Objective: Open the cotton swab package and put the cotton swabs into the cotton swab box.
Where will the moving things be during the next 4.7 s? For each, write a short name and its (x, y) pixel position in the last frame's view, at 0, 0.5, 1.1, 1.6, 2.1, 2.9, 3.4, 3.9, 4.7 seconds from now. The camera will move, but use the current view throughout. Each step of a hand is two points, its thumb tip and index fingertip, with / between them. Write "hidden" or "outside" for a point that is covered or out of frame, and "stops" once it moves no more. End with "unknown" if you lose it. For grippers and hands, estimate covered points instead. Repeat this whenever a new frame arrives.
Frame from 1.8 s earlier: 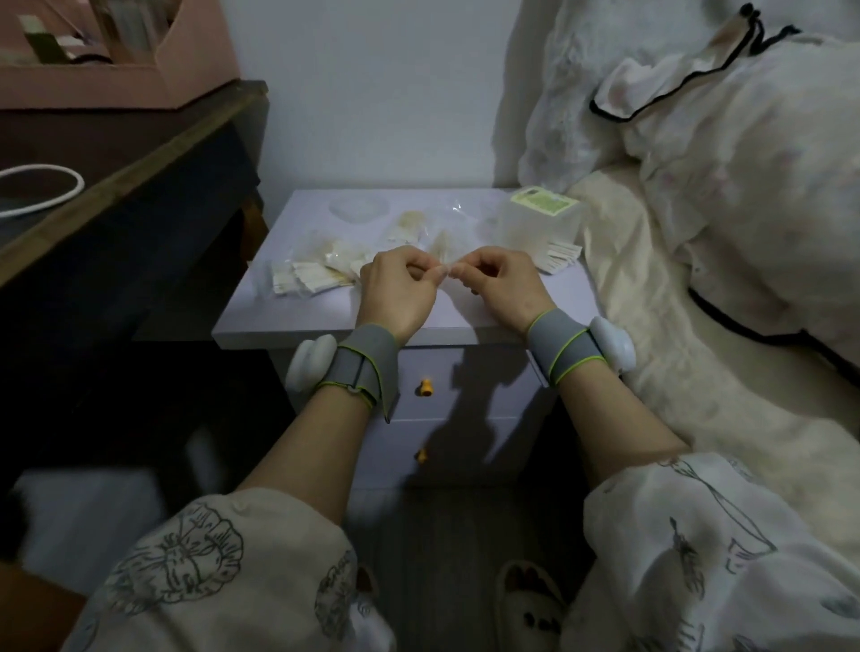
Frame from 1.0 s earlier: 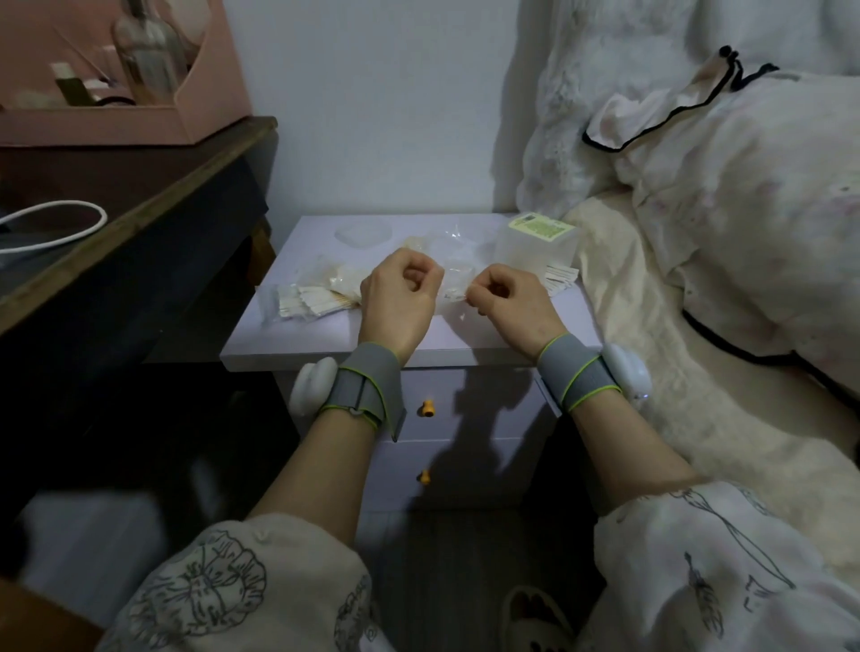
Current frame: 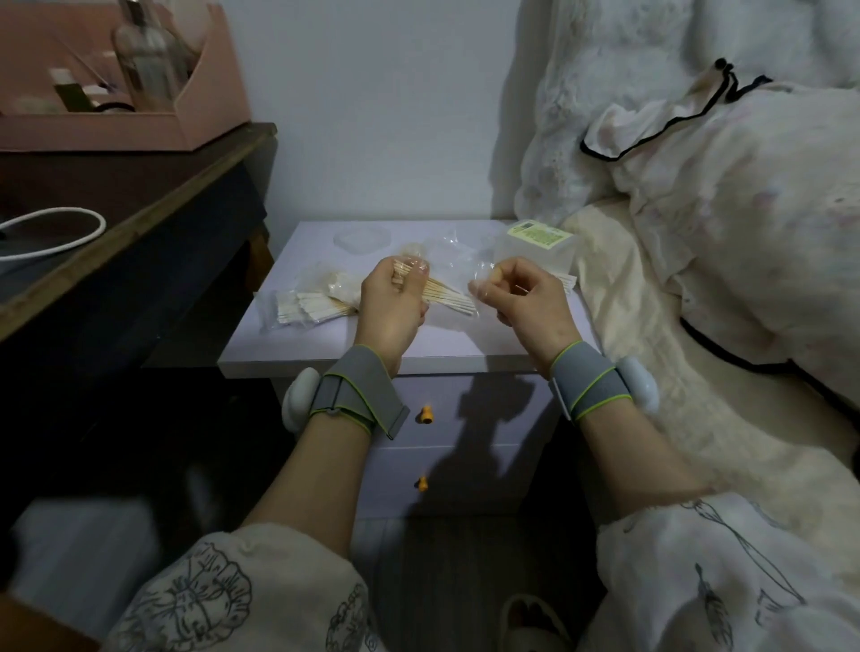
translucent cotton swab box with green label: (536, 250) (536, 250) (536, 250) (536, 250) (536, 250) (548, 250) (549, 240) (558, 237) (547, 264)
clear plastic swab packet: (446, 292) (431, 281) (459, 286) (471, 292) (458, 251) hidden hidden hidden hidden
bunch of wooden cotton swabs: (441, 292) (428, 281) (471, 285) (487, 294) (569, 269) (572, 276) (562, 269) (568, 269) hidden
left hand: (419, 261)/(425, 264) (396, 263)/(409, 256) (431, 271)/(452, 273) (450, 255)/(465, 269) (442, 239)/(437, 230) (557, 249)/(537, 223) (561, 229)/(530, 211) (573, 223)/(548, 202) (496, 247)/(498, 241)
right hand: (468, 285)/(492, 288) (454, 288)/(456, 302) (486, 260)/(477, 291) (501, 256)/(490, 299) (597, 250)/(564, 281) (628, 252)/(601, 270) (611, 226)/(597, 249) (623, 232)/(605, 231) (600, 227)/(577, 232)

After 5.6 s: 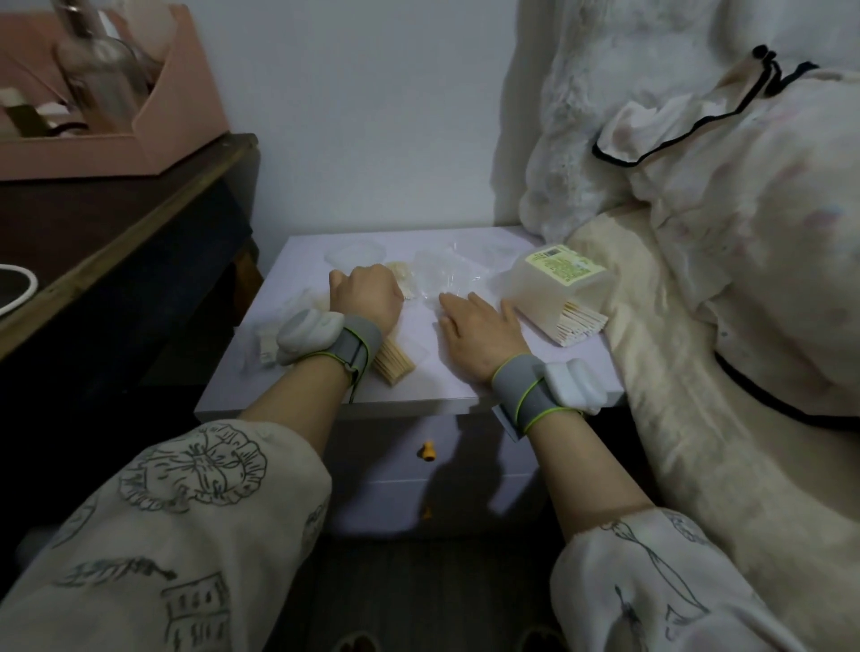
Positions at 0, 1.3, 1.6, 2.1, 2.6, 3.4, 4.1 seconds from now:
clear plastic swab packet: (402, 280) (444, 314) (442, 321) (433, 317) (449, 303) (439, 311) (430, 296)
bunch of wooden cotton swabs: hidden hidden hidden (428, 321) (445, 302) (436, 311) (425, 298)
left hand: (382, 288)/(395, 299) (429, 312)/(436, 309) (429, 311)/(432, 316) (410, 293)/(414, 299) (414, 288)/(409, 272) (412, 290)/(419, 286) (384, 284)/(413, 269)
right hand: (443, 316)/(439, 297) (447, 307)/(442, 312) (450, 314)/(441, 326) (449, 325)/(445, 337) (490, 289)/(492, 293) (465, 293)/(465, 284) (449, 322)/(447, 321)

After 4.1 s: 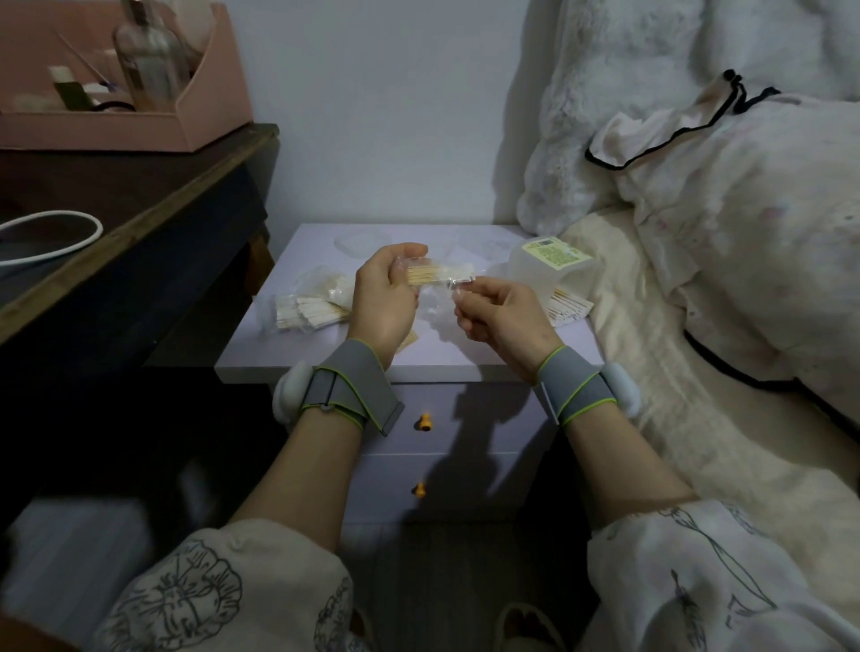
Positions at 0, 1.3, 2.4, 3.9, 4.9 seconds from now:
translucent cotton swab box with green label: (552, 274) (552, 274) (567, 264) (549, 276) (557, 278)
clear plastic swab packet: (435, 274) (461, 270) hidden hidden hidden
bunch of wooden cotton swabs: (431, 274) (558, 261) (588, 283) hidden hidden
clear plastic swab packet: (406, 339) (406, 339) (406, 339) (406, 339) (419, 287)
left hand: (395, 260)/(421, 248) (447, 272)/(444, 246) (571, 268)/(538, 233) (483, 266)/(485, 245) (423, 305)/(425, 309)
right hand: (452, 296)/(451, 294) (600, 242)/(560, 270) (651, 256)/(627, 272) (566, 249)/(554, 241) (450, 268)/(439, 302)

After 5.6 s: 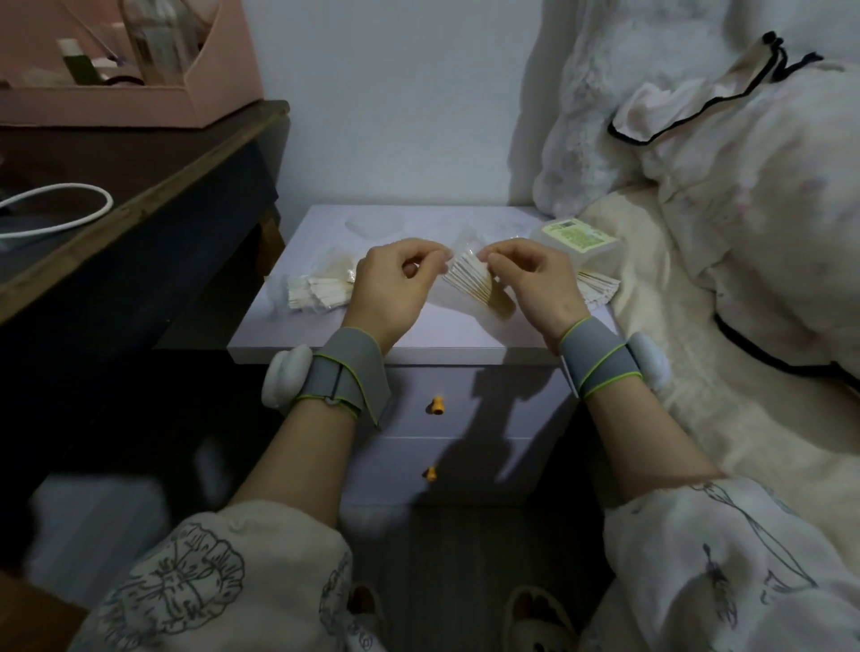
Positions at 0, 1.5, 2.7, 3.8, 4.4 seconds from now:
clear plastic swab packet: (476, 278) (461, 275) (472, 258) (463, 260) (458, 265)
bunch of wooden cotton swabs: (478, 281) (460, 276) (467, 260) (461, 261) (467, 264)
left hand: (437, 251)/(449, 255) (449, 258)/(452, 267) (440, 225)/(449, 251) (422, 256)/(444, 250) (422, 256)/(451, 251)
right hand: (491, 258)/(478, 256) (466, 256)/(472, 266) (501, 249)/(522, 246) (488, 255)/(484, 259) (475, 267)/(477, 258)

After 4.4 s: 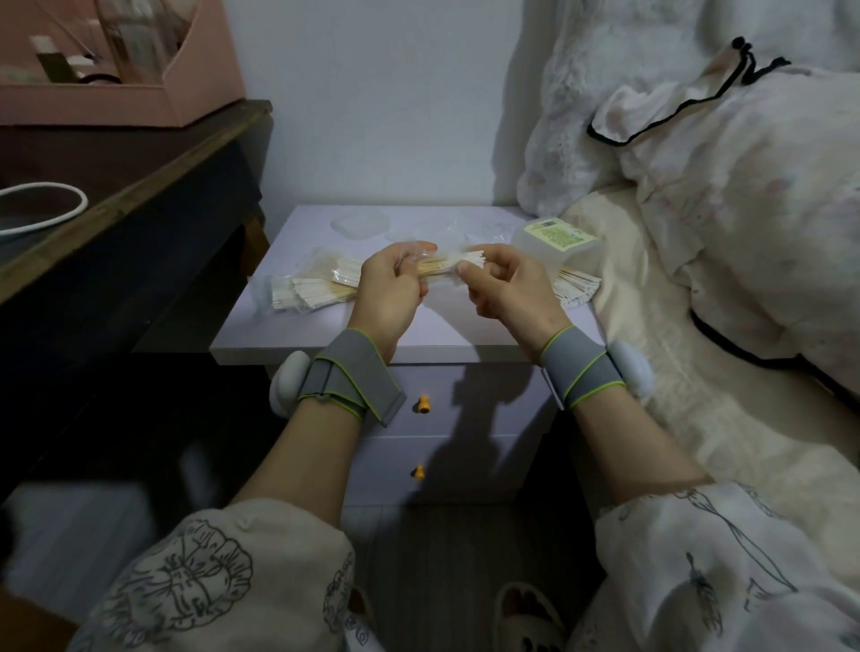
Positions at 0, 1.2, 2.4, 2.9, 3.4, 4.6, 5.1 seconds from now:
clear plastic swab packet: (441, 263) (465, 256) (442, 257) (442, 257) (442, 257) hidden hidden
bunch of wooden cotton swabs: (450, 263) (510, 259) (603, 270) (592, 273) (578, 283) hidden hidden
clear plastic packet of cotton swabs: (339, 272) (339, 272) (339, 272) (339, 272) (339, 272) (339, 272) (373, 281)
left hand: (406, 256)/(434, 250) (458, 253)/(470, 259) (538, 242)/(502, 198) (580, 264)/(537, 222) (568, 259)/(522, 225) (400, 250)/(412, 223) (342, 291)/(360, 270)
right hand: (458, 266)/(460, 257) (543, 223)/(521, 260) (658, 258)/(628, 278) (642, 233)/(618, 258) (652, 225)/(629, 241) (533, 231)/(511, 214) (426, 282)/(420, 273)

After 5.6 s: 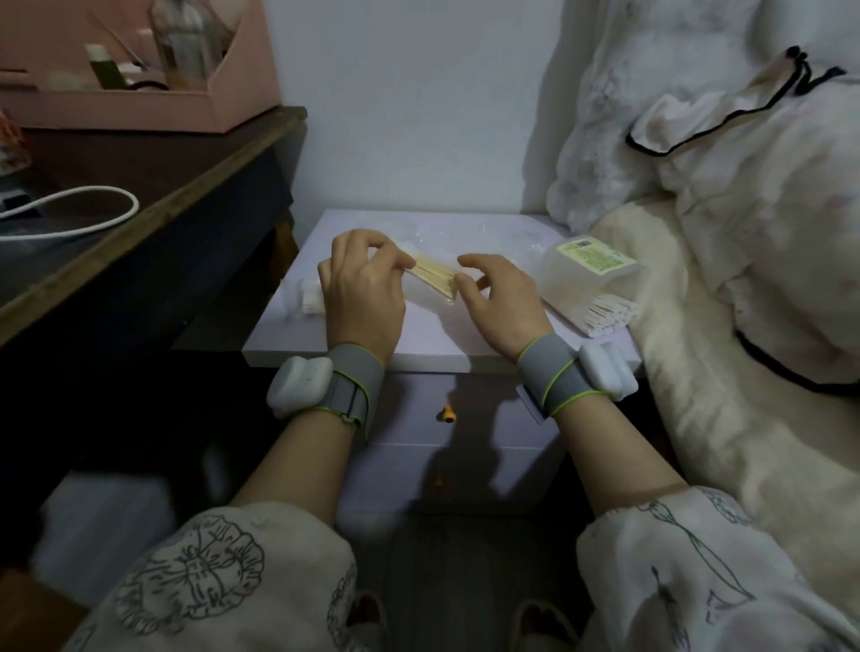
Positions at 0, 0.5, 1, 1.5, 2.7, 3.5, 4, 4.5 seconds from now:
clear plastic packet of cotton swabs: (430, 274) (460, 265) (435, 270) (464, 271) (473, 276) (467, 274) (459, 267) (470, 269)
left hand: (395, 262)/(403, 268) (392, 258)/(396, 217) (375, 227)/(378, 216) (448, 249)/(453, 243) (456, 243)/(460, 249) (443, 257)/(446, 265) (414, 253)/(442, 251) (442, 251)/(455, 247)
right hand: (458, 270)/(457, 254) (483, 283)/(476, 265) (479, 274)/(477, 261) (481, 257)/(467, 258) (494, 275)/(499, 280) (516, 262)/(542, 261) (495, 267)/(493, 273) (491, 269)/(488, 278)

